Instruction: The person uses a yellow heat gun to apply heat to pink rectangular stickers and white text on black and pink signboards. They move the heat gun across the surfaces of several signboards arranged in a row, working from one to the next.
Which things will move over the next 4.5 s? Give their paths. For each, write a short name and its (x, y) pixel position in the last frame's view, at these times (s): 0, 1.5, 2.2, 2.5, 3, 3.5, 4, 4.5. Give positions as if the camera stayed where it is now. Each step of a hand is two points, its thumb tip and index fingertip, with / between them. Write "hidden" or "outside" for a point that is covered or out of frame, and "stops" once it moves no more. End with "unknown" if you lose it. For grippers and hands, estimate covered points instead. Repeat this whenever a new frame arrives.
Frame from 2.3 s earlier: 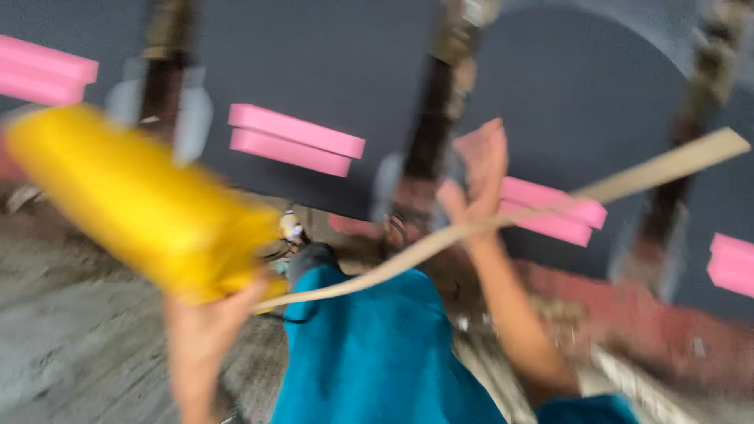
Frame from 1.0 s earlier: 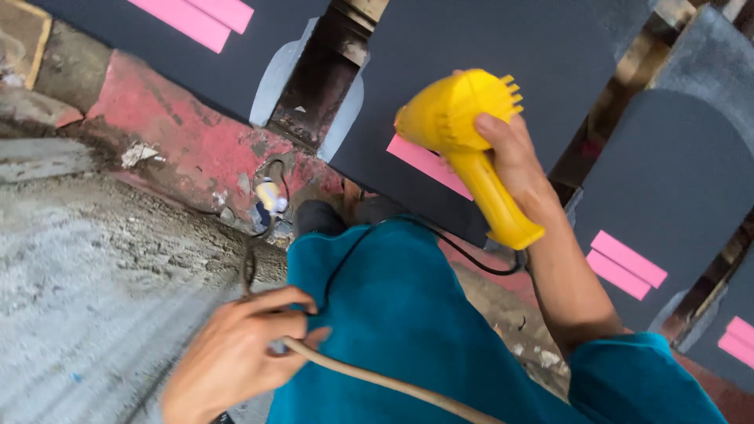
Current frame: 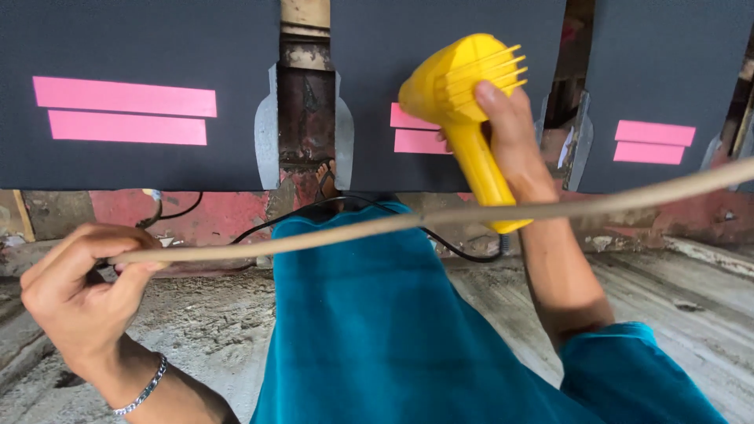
yellow heat gun: (465, 108) (487, 132) (506, 158) (513, 158) (520, 147) (531, 135) (539, 139) (541, 160)
beige extension cord with socket: (342, 233) (386, 104) (366, 66) (378, 62) (367, 63) (360, 82) (353, 72) (372, 63)
left hand: (167, 257)/(145, 250) (157, 165)/(135, 164) (156, 137)/(142, 147) (159, 131)/(145, 141) (155, 141)/(139, 142) (175, 145)/(155, 149) (179, 140)/(154, 142) (175, 135)/(162, 134)
right hand: (478, 89)/(455, 93) (487, 111)/(480, 94) (514, 132)/(482, 129) (522, 132)/(494, 129) (529, 125)/(506, 119) (550, 114)/(512, 110) (562, 119)/(522, 115) (560, 133)/(525, 138)

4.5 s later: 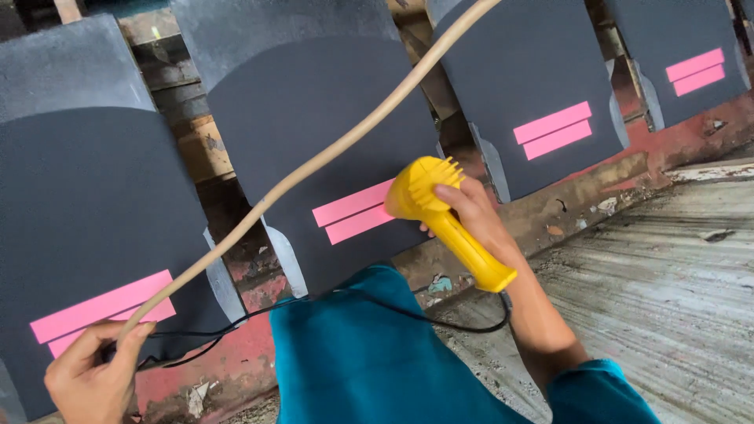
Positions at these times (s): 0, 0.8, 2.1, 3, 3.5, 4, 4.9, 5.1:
yellow heat gun: (436, 208) (465, 190) (375, 210) (372, 229) (365, 243) (378, 260) (388, 250) (399, 242)
beige extension cord with socket: (286, 185) (265, 194) (281, 214) (331, 195) (328, 220) (332, 220) (314, 213) (310, 216)
left hand: (146, 321)/(136, 325) (142, 332)/(128, 335) (153, 349)/(138, 356) (168, 350)/(153, 358) (185, 350)/(166, 358) (188, 358)/(165, 363) (187, 340)/(171, 352) (184, 341)/(166, 353)
right hand: (433, 187)/(419, 195) (467, 171)/(449, 175) (369, 194)/(362, 192) (357, 216)/(343, 186) (361, 232)/(348, 224) (372, 254)/(349, 229) (386, 243)/(366, 216) (397, 234)/(377, 203)

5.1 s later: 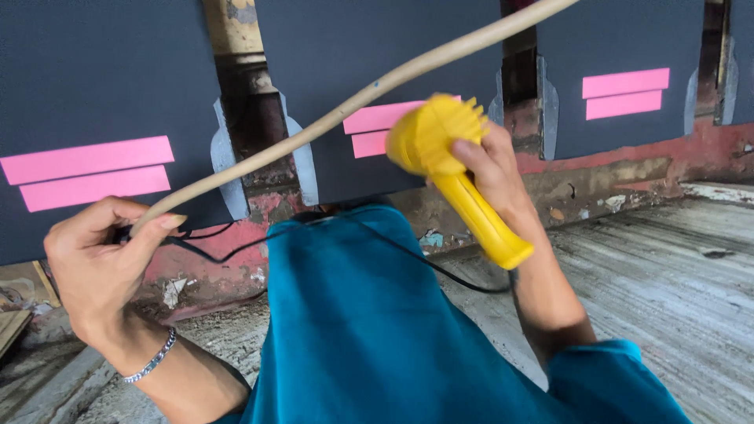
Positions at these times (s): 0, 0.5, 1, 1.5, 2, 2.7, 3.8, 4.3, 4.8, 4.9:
yellow heat gun: (445, 159) (443, 143) (449, 143) (490, 131) (475, 141) (493, 135) (542, 112) (542, 119) (496, 105) (536, 91)
beige extension cord with socket: (342, 113) (333, 111) (408, 206) (285, 383) outside outside hidden hidden (394, 417) (387, 418)
left hand: (179, 214)/(157, 222) (174, 215)/(153, 222) (239, 295)/(250, 308) outside/(390, 406) outside outside unknown
right hand: (451, 146)/(429, 111) (445, 126)/(428, 122) (464, 127)/(442, 125) (491, 117)/(450, 86) (492, 128)/(434, 104) (498, 128)/(441, 108) (555, 97)/(509, 94) (551, 102)/(491, 84) (497, 94)/(454, 78) (544, 80)/(484, 59)

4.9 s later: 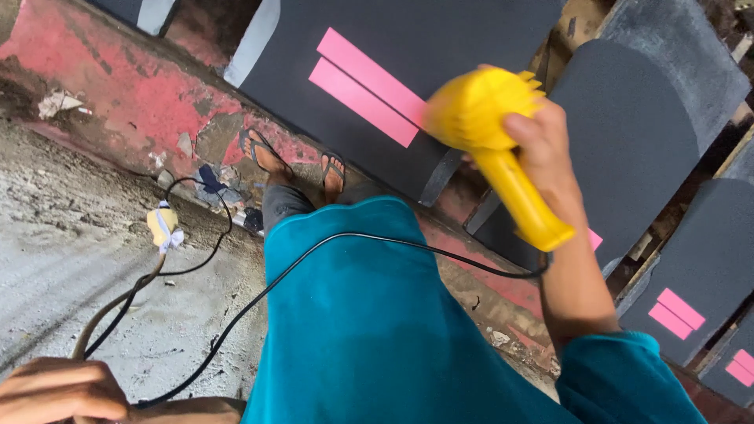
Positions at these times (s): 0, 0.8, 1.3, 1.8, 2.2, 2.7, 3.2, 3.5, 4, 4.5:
yellow heat gun: (489, 133) (382, 75) (489, 131) (493, 118) (383, 24) outside outside outside outside outside
beige extension cord with socket: (88, 330) (92, 354) (94, 312) (77, 290) (58, 331) (95, 342) outside outside outside outside
left hand: (124, 413)/outside outside (108, 402)/(147, 398) (106, 387)/(135, 384) outside/(127, 401) (86, 358)/(90, 317) outside outside outside outside
right hand: (499, 116)/(470, 77) (396, 37)/(374, 53) (508, 107)/(468, 82) (520, 99)/(490, 58) outside outside outside outside outside outside

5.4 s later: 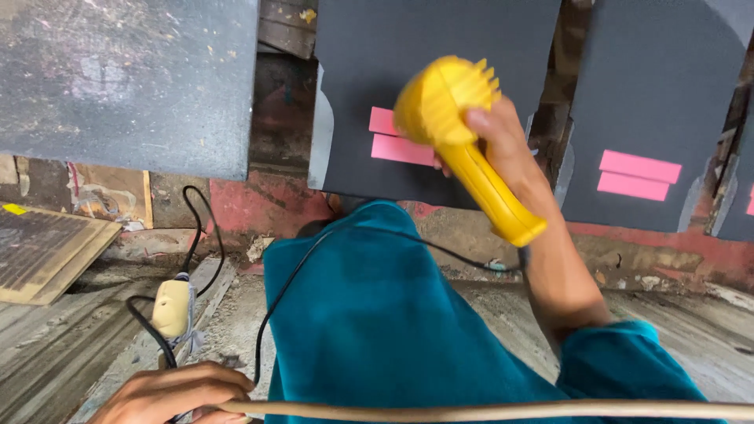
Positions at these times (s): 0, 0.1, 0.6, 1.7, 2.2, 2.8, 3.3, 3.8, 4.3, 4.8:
yellow heat gun: (454, 127) (446, 138) (461, 126) (493, 124) (494, 138) (504, 136) (523, 158) (541, 142) (545, 141) (560, 175)
beige extension cord with socket: (412, 413) (413, 412) (413, 407) (423, 369) (423, 379) (427, 366) (430, 354) (439, 346) (442, 343) (476, 215)
left hand: (242, 414)/(243, 413) (247, 415)/(246, 411) (238, 402)/(239, 401) (241, 383)/(246, 372) (241, 385)/(245, 370) (246, 378)/(251, 366) (248, 368)/(260, 358) (259, 361)/(265, 358) (262, 353)/(271, 352) (268, 267)/(272, 263)
right hand: (462, 113)/(430, 109) (458, 115)/(419, 110) (474, 109)/(438, 118) (518, 116)/(472, 124) (527, 124)/(476, 127) (537, 126)/(492, 125) (553, 137)/(504, 136) (570, 134)/(523, 134) (580, 134)/(532, 126) (586, 159)/(547, 153)

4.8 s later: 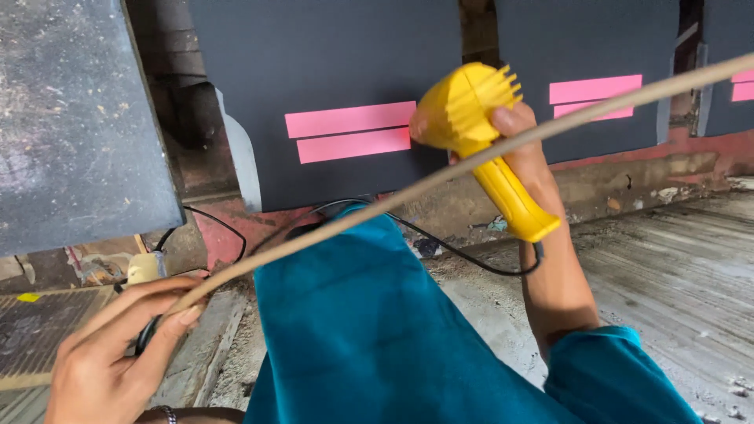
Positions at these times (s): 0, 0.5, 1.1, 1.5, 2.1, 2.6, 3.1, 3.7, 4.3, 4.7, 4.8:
yellow heat gun: (474, 130) (466, 92) (483, 124) (343, 176) (357, 163) (358, 148) (364, 143) (386, 141) (403, 143) (427, 153) (423, 153)
beige extension cord with socket: (406, 194) (394, 186) (375, 196) (347, 262) (335, 277) (331, 264) (345, 242) (356, 216) (359, 197) (361, 188) (363, 184)
left hand: (194, 312)/(202, 305) (151, 299)/(157, 292) (129, 309)/(138, 306) (162, 326)/(138, 335) (188, 337)/(153, 336) (187, 326)/(153, 326) (174, 311)/(145, 310) (169, 290)/(150, 290) (165, 279)/(143, 280) (160, 272)/(136, 277) (159, 271)/(135, 275)
right hand: (489, 107)/(458, 110) (492, 75)/(444, 81) (498, 103)/(458, 95) (347, 157)/(309, 113) (352, 146)/(321, 104) (356, 139)/(329, 115) (374, 131)/(348, 124) (396, 126)/(371, 111) (416, 130)/(396, 121) (439, 135)/(411, 116) (439, 136)/(409, 123)

